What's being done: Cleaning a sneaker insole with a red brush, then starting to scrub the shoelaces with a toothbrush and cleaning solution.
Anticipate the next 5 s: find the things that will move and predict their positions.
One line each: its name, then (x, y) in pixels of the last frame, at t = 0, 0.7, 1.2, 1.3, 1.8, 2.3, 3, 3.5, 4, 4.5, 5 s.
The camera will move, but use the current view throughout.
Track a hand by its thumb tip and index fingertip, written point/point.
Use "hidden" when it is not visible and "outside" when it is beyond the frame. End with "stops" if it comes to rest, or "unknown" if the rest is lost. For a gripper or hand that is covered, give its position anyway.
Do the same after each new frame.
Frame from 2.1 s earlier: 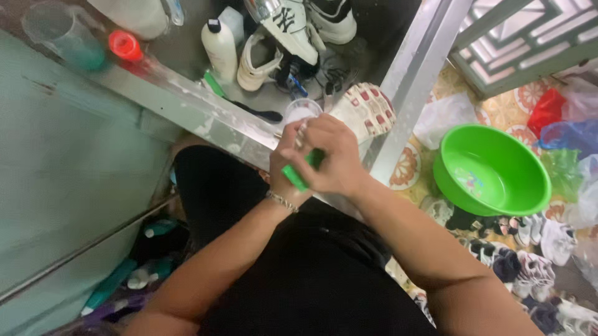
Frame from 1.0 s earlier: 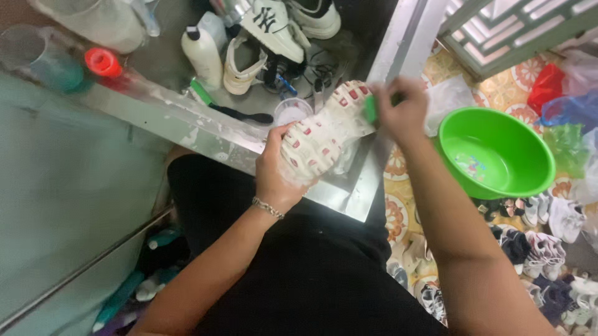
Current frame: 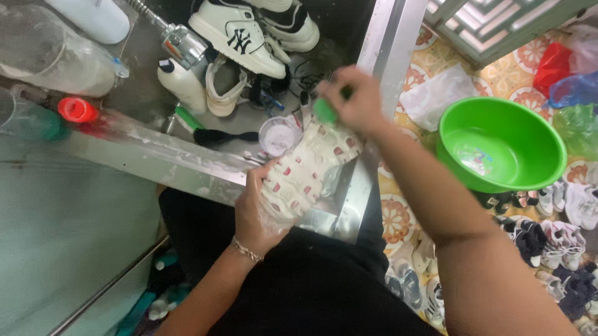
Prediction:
white sneaker with red trim: (306, 164) (312, 162) (310, 163) (308, 160) (309, 159) (310, 163) (265, 145) (221, 139) (251, 125) (262, 143) (259, 153)
green scrub brush: (329, 106) (345, 97) (320, 168) (357, 128) (331, 172) (369, 136) (392, 102) (352, 108) (315, 113) (303, 88) (305, 69)
left hand: (306, 207)/(274, 169) (308, 205)/(272, 169) (307, 205)/(272, 173) (300, 209)/(267, 174) (301, 209)/(270, 172) (303, 206)/(271, 174) (259, 188)/(230, 164) (236, 196)/(200, 191) (258, 185)/(228, 192) (255, 139)/(224, 76) (256, 99)/(270, 54)
right hand: (320, 84)/(332, 99) (335, 74)/(349, 86) (306, 154)/(326, 159) (361, 107)/(367, 114) (322, 154)/(336, 164) (374, 117)/(382, 132) (409, 67)/(397, 84) (277, 149)/(274, 140) (313, 82)/(296, 94) (282, 139)/(272, 90) (325, 42)/(317, 50)

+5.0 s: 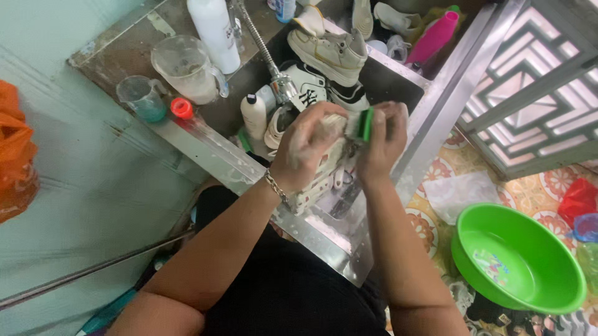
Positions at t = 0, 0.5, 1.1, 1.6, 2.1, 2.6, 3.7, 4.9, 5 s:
green scrub brush: (362, 125) (337, 152) (355, 123) (338, 156) (342, 144) (356, 126) (342, 151) (345, 154) (366, 134)
left hand: (334, 129)/(346, 108) (337, 116)/(359, 117) (333, 119)/(349, 125) (336, 121)/(344, 111) (329, 111)/(346, 118) (309, 110)/(323, 115) (329, 121)/(326, 109) (301, 100)/(339, 117) (319, 111)/(346, 120)
right hand: (381, 112)/(372, 116) (336, 128)/(344, 141) (366, 95)/(370, 115) (329, 128)/(348, 143) (361, 122)/(360, 132) (376, 106)/(372, 124) (366, 135)/(362, 143) (375, 140)/(364, 152) (393, 113)/(382, 132)

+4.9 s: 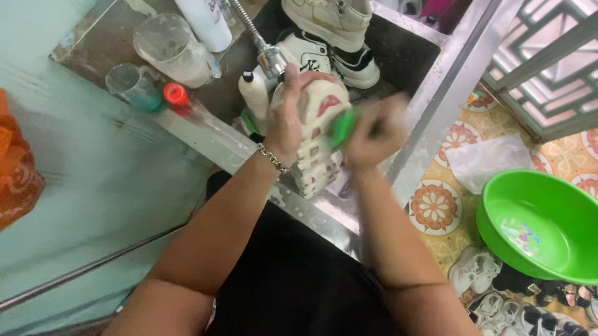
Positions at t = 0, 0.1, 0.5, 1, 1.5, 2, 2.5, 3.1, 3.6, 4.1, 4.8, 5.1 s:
white sneaker with red trim: (318, 135) (327, 139) (325, 171) (306, 137) (252, 144) (264, 146) (286, 135) (283, 138) (288, 147) (283, 167) stops
green scrub brush: (344, 127) (365, 102) (332, 133) (370, 97) (356, 117) (344, 133) (296, 194) (297, 190) (319, 156) (305, 181) (324, 132) (329, 130)
left hand: (289, 68)/(337, 84) (311, 80)/(345, 87) (368, 92)/(338, 94) (331, 147)/(319, 97) (260, 186)/(250, 164) (278, 192)/(268, 163) (303, 178)/(299, 146) (298, 187)/(297, 154) (298, 191)/(298, 159) (288, 216)/(277, 183) (281, 210)/(267, 179) (282, 212)/(269, 180)
right hand: (377, 108)/(366, 123) (396, 75)/(385, 99) (337, 97)/(351, 123) (384, 72)/(384, 94) (318, 169)/(320, 163) (346, 152)/(347, 119) (287, 180)/(307, 185) (291, 171)/(304, 180) (320, 137)/(328, 153) (297, 163)/(311, 173) (322, 115)/(334, 125) (323, 112)/(337, 122)

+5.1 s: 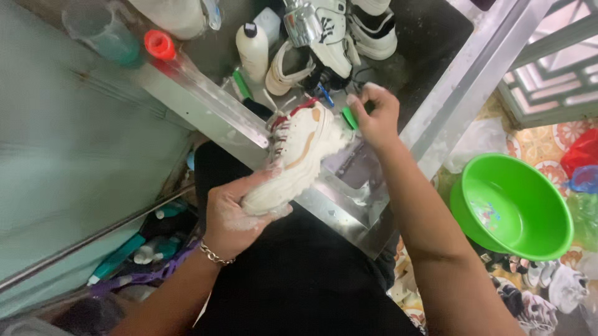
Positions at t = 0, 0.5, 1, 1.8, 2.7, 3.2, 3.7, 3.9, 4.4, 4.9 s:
white sneaker with red trim: (297, 157) (294, 158) (305, 166) (315, 173) (372, 144) (375, 142) (375, 151) (365, 151) (331, 160) (330, 162)
green scrub brush: (350, 117) (332, 159) (346, 115) (366, 122) (415, 121) (392, 158) (392, 163) (404, 145) (364, 163) (370, 172)
left hand: (295, 211)/(283, 174) (299, 210)/(281, 172) (307, 223)/(300, 187) (294, 237)/(296, 194) (362, 170)/(350, 156) (376, 174)/(360, 183) (386, 181)/(374, 192) (378, 178)/(362, 187) (314, 194)/(307, 180) (339, 216)/(324, 210)
right hand: (348, 96)/(360, 108) (326, 139)/(336, 148) (349, 99)/(357, 112) (372, 108)/(365, 113) (447, 102)/(441, 128) (426, 137)/(424, 161) (419, 139)/(419, 161) (437, 119)/(437, 142) (379, 147)/(381, 166) (380, 156)/(385, 171)

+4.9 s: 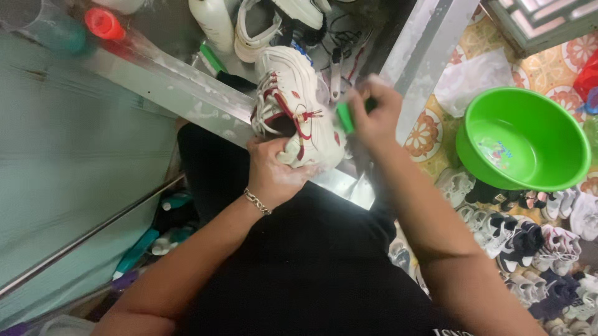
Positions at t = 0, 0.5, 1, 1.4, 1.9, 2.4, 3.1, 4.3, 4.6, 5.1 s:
white sneaker with red trim: (297, 110) (294, 125) (262, 126) (255, 131) (248, 127) (203, 104) (184, 105) (201, 88) (204, 91) (203, 93)
green scrub brush: (347, 116) (324, 146) (293, 143) (294, 117) (335, 19) (319, 60) stops
red toothbrush: (355, 65) (355, 65) (355, 65) hidden hidden hidden (367, 24) (345, 20) outside outside
left hand: (317, 166)/(300, 162) (299, 189)/(286, 183) (259, 170)/(261, 154) (249, 178)/(252, 163) (228, 172)/(233, 157) (162, 165)/(169, 153) (164, 116)/(182, 115) (207, 73)/(209, 78) (209, 67)/(217, 75) (212, 50)/(217, 78)
right hand: (349, 93)/(359, 110) (309, 124)/(320, 131) (279, 111)/(288, 123) (282, 81)/(296, 97) outside/(342, 12) (346, 65)/(354, 62) (360, 27)/(381, 41) (346, 70)/(362, 34) outside outside

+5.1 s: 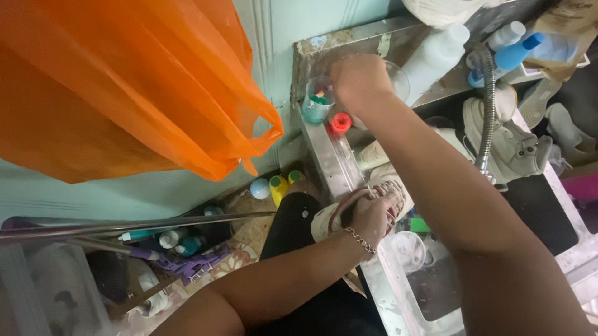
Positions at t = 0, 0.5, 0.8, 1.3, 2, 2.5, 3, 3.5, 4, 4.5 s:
white sneaker with red trim: (366, 205) (375, 204) (374, 209) (409, 257) (405, 257) (402, 262) (399, 263) (412, 264) (409, 259) (402, 260)
red toothbrush: (327, 92) (360, 81) (443, 178) (455, 264) (448, 276) (474, 288) (471, 291) (456, 274) (438, 263) (431, 270)
left hand: (397, 189)/(388, 209) (393, 196)/(389, 209) (390, 217)/(385, 216) (425, 281)/(427, 271) (421, 300)/(420, 286) (411, 313)/(408, 298) (409, 310)/(416, 300) (401, 294)/(399, 284) (392, 291)/(396, 270) (390, 293)/(388, 265)
right hand: (356, 83)/(347, 88) (387, 89)/(398, 105) (462, 208)/(448, 222) (457, 299)/(459, 288) (451, 298)/(447, 313) (475, 317)/(469, 322) (474, 318)/(470, 323) (458, 299)/(453, 300) (449, 289)/(442, 298) (439, 293)/(436, 294)

